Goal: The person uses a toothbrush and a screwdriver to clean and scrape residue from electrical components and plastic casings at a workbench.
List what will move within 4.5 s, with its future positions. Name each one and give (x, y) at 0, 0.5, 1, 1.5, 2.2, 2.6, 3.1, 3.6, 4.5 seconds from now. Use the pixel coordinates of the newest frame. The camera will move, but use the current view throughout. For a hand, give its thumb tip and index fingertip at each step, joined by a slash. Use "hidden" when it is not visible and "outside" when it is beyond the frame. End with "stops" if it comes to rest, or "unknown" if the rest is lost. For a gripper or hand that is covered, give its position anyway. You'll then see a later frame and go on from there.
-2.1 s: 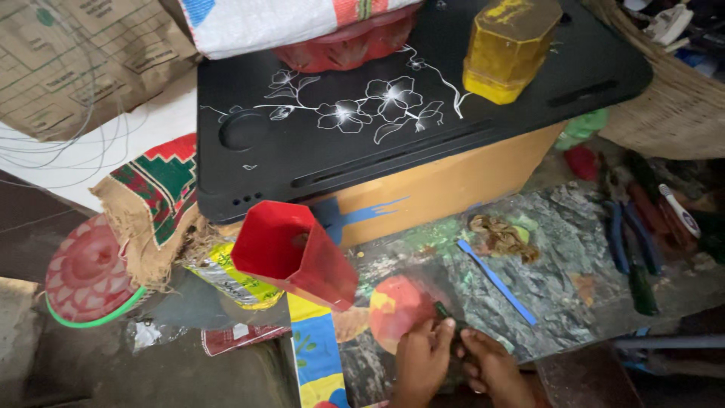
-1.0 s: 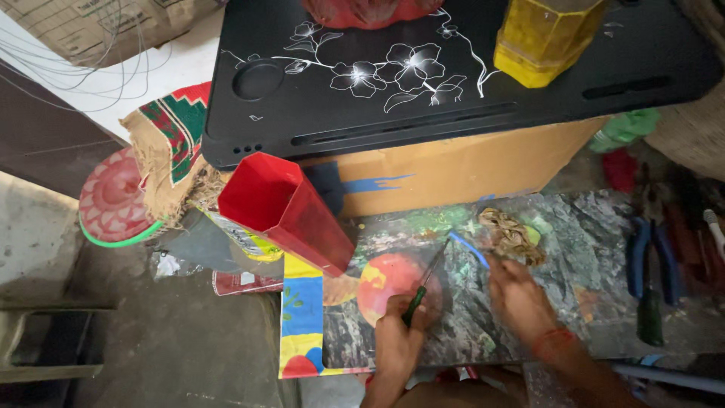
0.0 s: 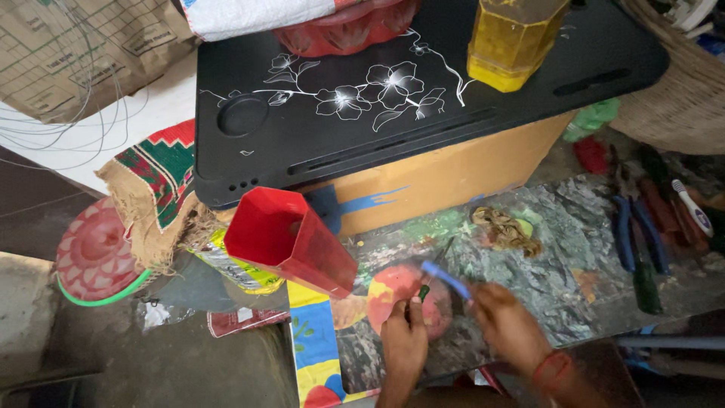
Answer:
small green-handled screwdriver: (425, 287) (422, 283) (424, 283) (425, 285) (418, 280) (427, 275) (431, 274) (420, 271) (415, 269)
blue toothbrush: (460, 288) (460, 296) (472, 272) (480, 261) (456, 295) (459, 305) (455, 312) (444, 326) (439, 302)
left hand: (413, 300)/(414, 305) (407, 297)/(408, 301) (412, 305)/(409, 303) (418, 316)/(404, 304) (404, 305)/(395, 298) (411, 307)/(396, 297) (414, 317)/(396, 296) (415, 310)/(409, 302) (409, 308)/(396, 299)
right hand: (472, 305)/(466, 288) (473, 318)/(467, 296) (481, 284)/(471, 264) (490, 274)/(484, 255) (466, 303)/(461, 284) (472, 312)/(470, 289) (470, 318)/(462, 293) (461, 335)/(452, 310) (471, 313)/(453, 288)

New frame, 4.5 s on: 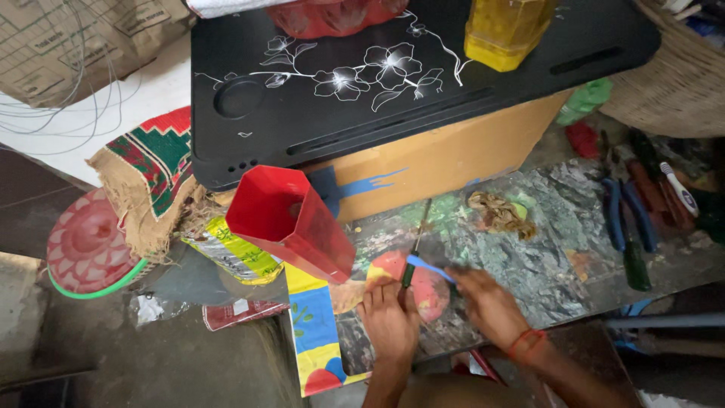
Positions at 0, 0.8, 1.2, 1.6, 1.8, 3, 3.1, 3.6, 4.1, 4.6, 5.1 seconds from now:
small green-handled screwdriver: (413, 253) (412, 251) (421, 253) (417, 257) (419, 251) (417, 255) (416, 257) (411, 266) (406, 261) (414, 272) (423, 274)
blue toothbrush: (442, 273) (439, 274) (436, 284) (445, 275) (430, 291) (513, 298) stops
crumpled brown rag: (502, 214) (502, 214) (502, 214) (502, 214) (502, 214) (483, 210) (476, 208) (416, 252) (430, 218) (419, 239) (421, 245)
left hand: (408, 291)/(395, 282) (407, 287)/(392, 280) (404, 286)/(395, 276) (403, 284)/(394, 275) (402, 282)/(392, 267) (409, 284)/(397, 272) (410, 288)/(400, 280) (403, 291)/(398, 276) (387, 286)/(384, 279) (391, 297)/(398, 301) (409, 307)/(418, 297)
right hand: (468, 294)/(451, 270) (462, 295)/(451, 274) (465, 308)/(449, 282) (467, 302)/(455, 275) (454, 312)/(441, 289) (496, 212)/(488, 195) (486, 210)/(477, 194) (423, 265)/(411, 251) (445, 224)/(431, 210) (438, 250)/(422, 232) (445, 243)/(432, 242)

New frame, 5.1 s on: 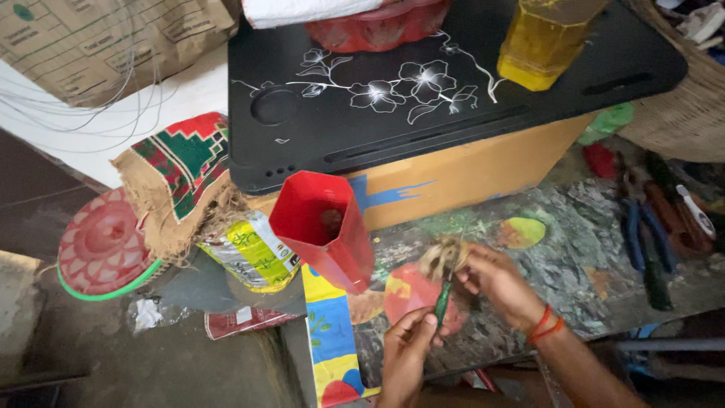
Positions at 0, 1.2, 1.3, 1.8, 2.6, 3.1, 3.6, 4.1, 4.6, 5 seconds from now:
small green-handled screwdriver: (446, 286) (432, 274) (448, 276) (423, 267) (435, 245) (564, 239) (673, 230) (680, 187) (693, 181) (668, 192)
crumpled brown rag: (444, 257) (464, 290) (465, 290) (469, 290) (475, 274) (488, 266) stops
left hand: (432, 318)/(440, 309) (437, 314)/(437, 302) (445, 316)/(447, 304) (438, 305)/(437, 299) (442, 281)/(437, 273) (546, 277)/(539, 270) (612, 223)/(622, 217) (635, 172)/(665, 158) (650, 180)/(673, 155) (629, 189)/(649, 167)
right hand: (468, 256)/(454, 255) (480, 294)/(472, 291) (478, 294)/(466, 296) (473, 302)/(474, 288) (493, 282)/(504, 266) (626, 241)/(605, 232) outside/(701, 294) (677, 255)/(679, 261) (687, 235)/(713, 237) (667, 241)/(675, 234)

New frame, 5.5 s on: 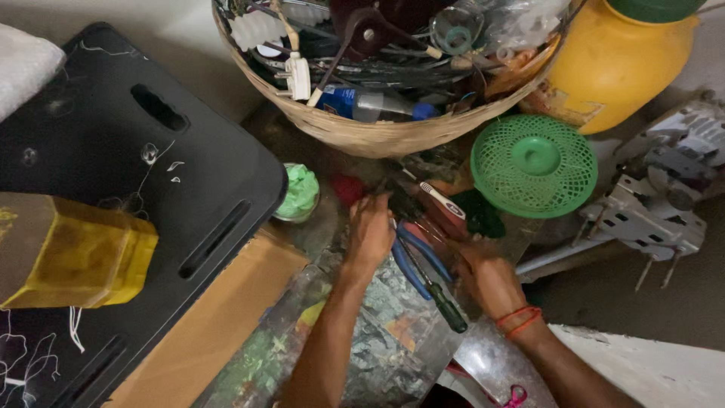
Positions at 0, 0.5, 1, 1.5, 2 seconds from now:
blue-handled pliers: (404, 241) (402, 255) (397, 259) (389, 263) (386, 269)
left hand: (388, 216)/(391, 192) (382, 234)/(377, 202) (382, 251)/(364, 248) (390, 263)/(367, 252) (402, 265)/(361, 240)
right hand: (463, 265)/(452, 240) (454, 265)/(449, 250) (446, 292)/(448, 272) (433, 322)/(434, 293) (446, 293)/(458, 247)

